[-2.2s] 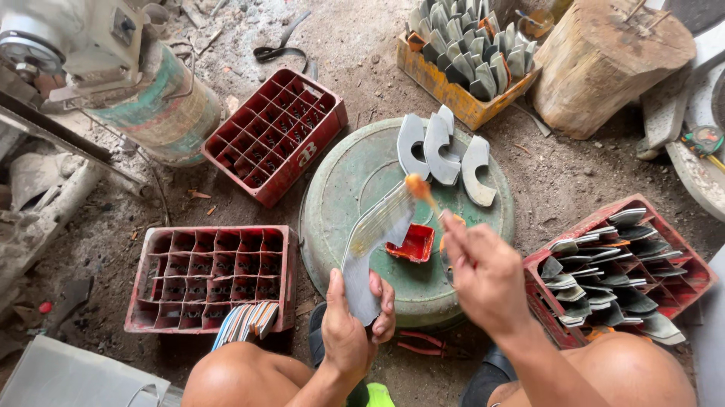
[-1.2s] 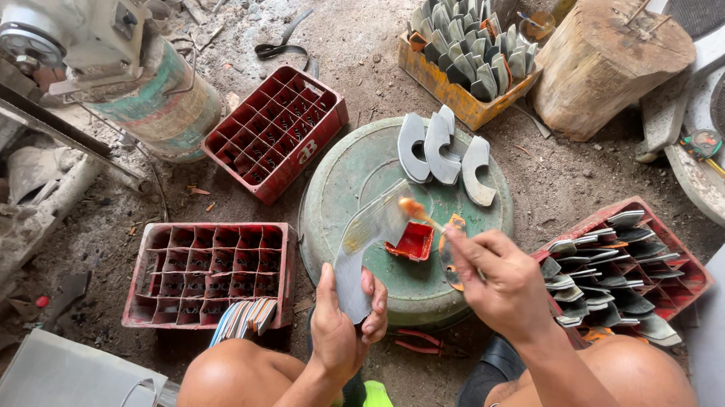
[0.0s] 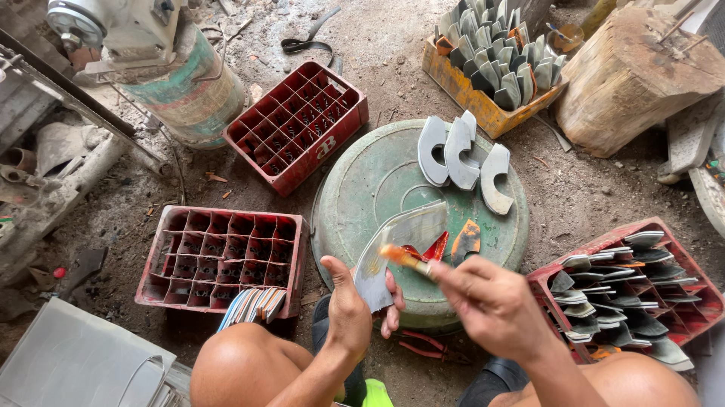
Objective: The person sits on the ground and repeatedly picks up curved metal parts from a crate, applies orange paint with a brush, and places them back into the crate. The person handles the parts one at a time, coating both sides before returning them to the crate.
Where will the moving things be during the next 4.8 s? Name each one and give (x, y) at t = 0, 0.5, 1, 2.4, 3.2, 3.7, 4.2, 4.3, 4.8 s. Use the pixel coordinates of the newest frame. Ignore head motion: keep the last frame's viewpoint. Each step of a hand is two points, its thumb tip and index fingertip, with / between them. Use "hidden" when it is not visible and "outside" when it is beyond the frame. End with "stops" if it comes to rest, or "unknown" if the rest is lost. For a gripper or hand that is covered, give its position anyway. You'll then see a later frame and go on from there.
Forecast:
small brush with orange-stained tip: (421, 267) (407, 261) (410, 251) (476, 219) (479, 250) (489, 231) (471, 238) (444, 256) (481, 231)
stack of curved grey metal plates: (383, 251) (379, 244) (381, 244) (411, 233) (422, 259) (432, 263) (430, 260) (430, 262) (429, 256)
left hand: (323, 262)/(389, 286) (325, 262)/(385, 280) (334, 271)/(389, 285) (379, 276)/(391, 278) (413, 308)/(388, 275) (417, 315)/(396, 284) (416, 313)/(396, 282) (415, 311)/(395, 281) (414, 307)/(393, 278)
right hand: (441, 288)/(429, 264) (431, 286)/(420, 257) (427, 279)/(422, 251) (499, 251)/(494, 224) (508, 281)/(495, 251) (515, 259)/(507, 232) (490, 270)/(486, 242) (468, 288)/(458, 260) (498, 260)/(498, 234)

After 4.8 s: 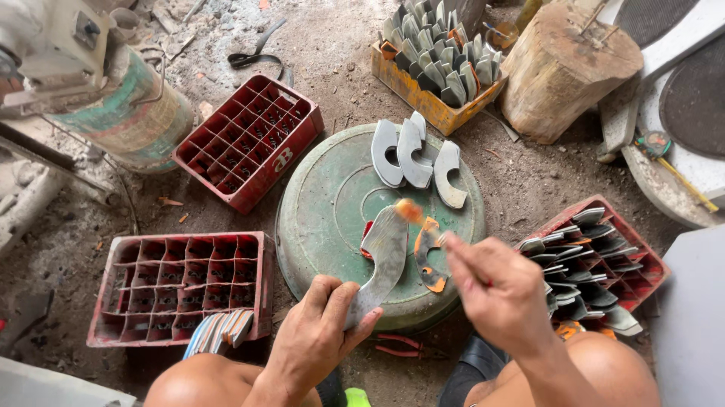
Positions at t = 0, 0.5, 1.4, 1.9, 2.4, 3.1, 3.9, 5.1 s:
small brush with orange-stained tip: (433, 231) (427, 247) (398, 290) (402, 277) (470, 265) (432, 259) (402, 251) (444, 225)
stack of curved grey metal plates: (387, 260) (387, 268) (369, 255) (370, 255) (381, 265) (380, 262) (384, 287) (373, 279)
left hand: (377, 314)/(354, 287) (372, 323)/(349, 291) (338, 302)/(328, 268) (342, 302)/(323, 277) (344, 305)/(333, 274) (409, 331)/(394, 275) (393, 317)/(379, 306) (362, 304)/(391, 282)
right hand: (451, 257)/(449, 231) (448, 272)/(439, 249) (425, 309)/(411, 290) (425, 302)/(413, 276) (431, 303)/(434, 271) (387, 306)/(413, 303) (413, 257)/(408, 252) (466, 254)/(461, 233)

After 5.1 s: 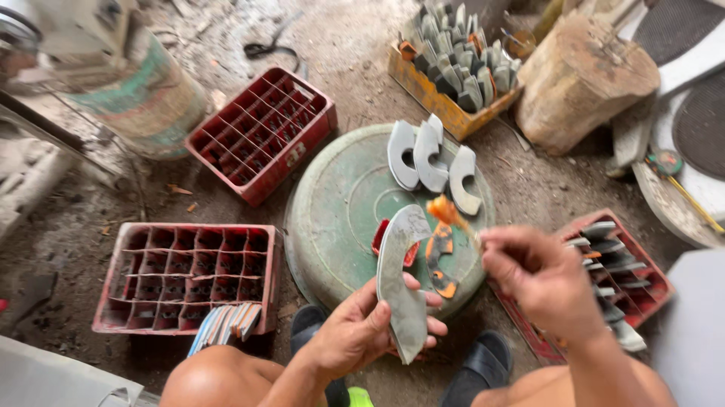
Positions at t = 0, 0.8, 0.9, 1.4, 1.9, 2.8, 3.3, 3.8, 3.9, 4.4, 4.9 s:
small brush with orange-stained tip: (467, 228) (419, 256) (435, 229) (438, 230) (422, 253) (421, 277) (437, 269) (440, 253) (441, 242) (440, 249) (451, 236)
stack of curved grey metal plates: (393, 277) (388, 285) (387, 284) (377, 282) (379, 281) (386, 275) (394, 281) (401, 285) (402, 286) (402, 283) (392, 274)
left hand: (383, 301)/(410, 281) (377, 316)/(406, 292) (379, 321)/(406, 294) (376, 320)/(398, 290) (379, 322)/(402, 290) (349, 304)/(360, 268) (346, 309)/(366, 272) (345, 314)/(371, 279) (342, 315)/(370, 279) (341, 314)/(371, 280) (352, 308)/(365, 273)
right hand: (487, 258)/(483, 237) (440, 279)/(431, 255) (453, 256)/(448, 234) (449, 266)/(445, 243) (443, 280)/(439, 255) (448, 294)/(433, 275) (462, 283)/(452, 263) (468, 271)/(457, 255) (468, 262)/(459, 248) (466, 263)/(456, 249) (471, 260)/(464, 242)

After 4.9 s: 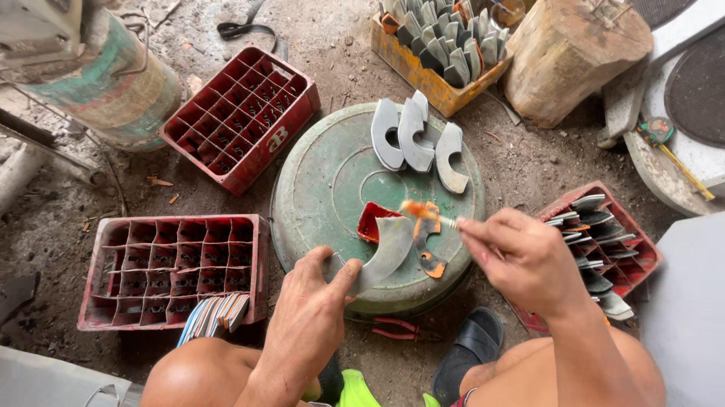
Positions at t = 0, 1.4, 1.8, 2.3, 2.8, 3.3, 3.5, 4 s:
small brush with orange-stained tip: (444, 220) (445, 216) (407, 265) (404, 278) (489, 310) (524, 367) (590, 377) (666, 332)
stack of curved grey metal plates: (383, 261) (388, 263) (379, 249) (384, 250) (408, 249) (542, 289) (620, 316) hidden
left hand: (343, 297)/(355, 260) (334, 295)/(358, 259) (351, 293)/(352, 254) (352, 295)/(353, 254) (413, 284)/(411, 252) (520, 280)/(527, 293) (599, 301)/(594, 321) (711, 301)/(664, 307)
right hand: (464, 246)/(457, 227) (464, 241)/(460, 221) (432, 283)/(423, 263) (431, 291)/(421, 274) (481, 313)/(476, 278) (557, 360)/(545, 332) (634, 381)/(622, 352) (672, 341)/(697, 322)

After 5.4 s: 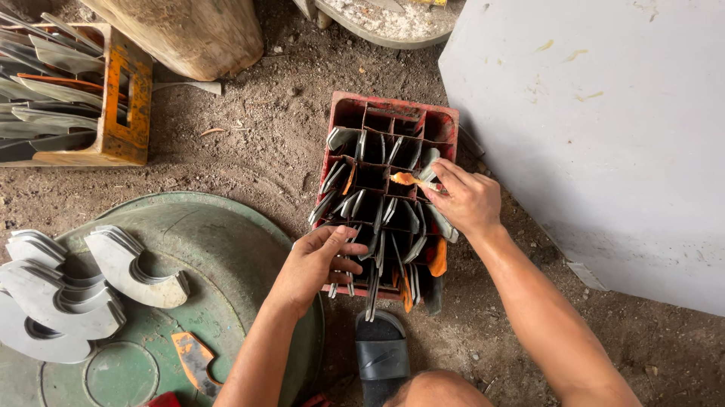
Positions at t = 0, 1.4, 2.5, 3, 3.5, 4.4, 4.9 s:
small brush with orange-stained tip: (424, 184) (417, 157) (151, 325) outside outside outside outside
curved orange and black metal plate: (196, 367) (196, 367) (206, 388) outside outside outside outside
left hand: (341, 228)/(354, 235) (262, 285)/(286, 281) outside outside outside outside outside
right hand: (426, 187)/(433, 167) (401, 168)/(408, 133) (165, 384)/(190, 356) outside outside/(168, 406) outside outside

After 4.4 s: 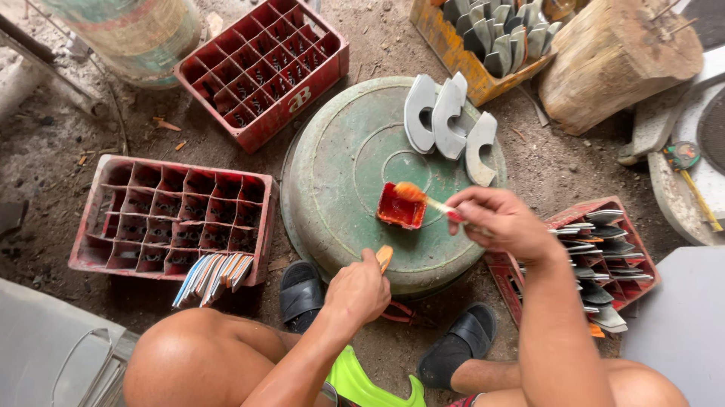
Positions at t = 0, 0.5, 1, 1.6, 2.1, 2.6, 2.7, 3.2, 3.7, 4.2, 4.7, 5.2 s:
small brush with orange-stained tip: (436, 205) (421, 238) (421, 230) (462, 206) (446, 248) (493, 207) (473, 211) (417, 276) (412, 272) (433, 224) (451, 214) (462, 197)
curved orange and black metal plate: (383, 260) (397, 207) (405, 210) (409, 209) (398, 210) (405, 214) (413, 218) (415, 232) (413, 226) (406, 221) (400, 215) (396, 215)
left hand: (384, 271)/(367, 265) (382, 242)/(392, 243) (390, 252)/(396, 249) (391, 258)/(395, 253) (374, 248)/(384, 249) (384, 257)/(386, 260) (387, 268)/(389, 262) (354, 291)/(389, 267) (354, 294)/(385, 260) (360, 285)/(381, 260) (350, 264)/(376, 259) (339, 254)/(367, 260)
right hand: (466, 210)/(450, 210) (442, 265)/(437, 238) (445, 262)/(439, 234) (465, 234)/(470, 206) (477, 269)/(466, 244) (503, 244)/(503, 217) (484, 244)/(485, 216) (448, 300)/(434, 282) (443, 289)/(430, 265) (449, 252)/(445, 225) (461, 250)/(461, 219) (470, 230)/(476, 204)

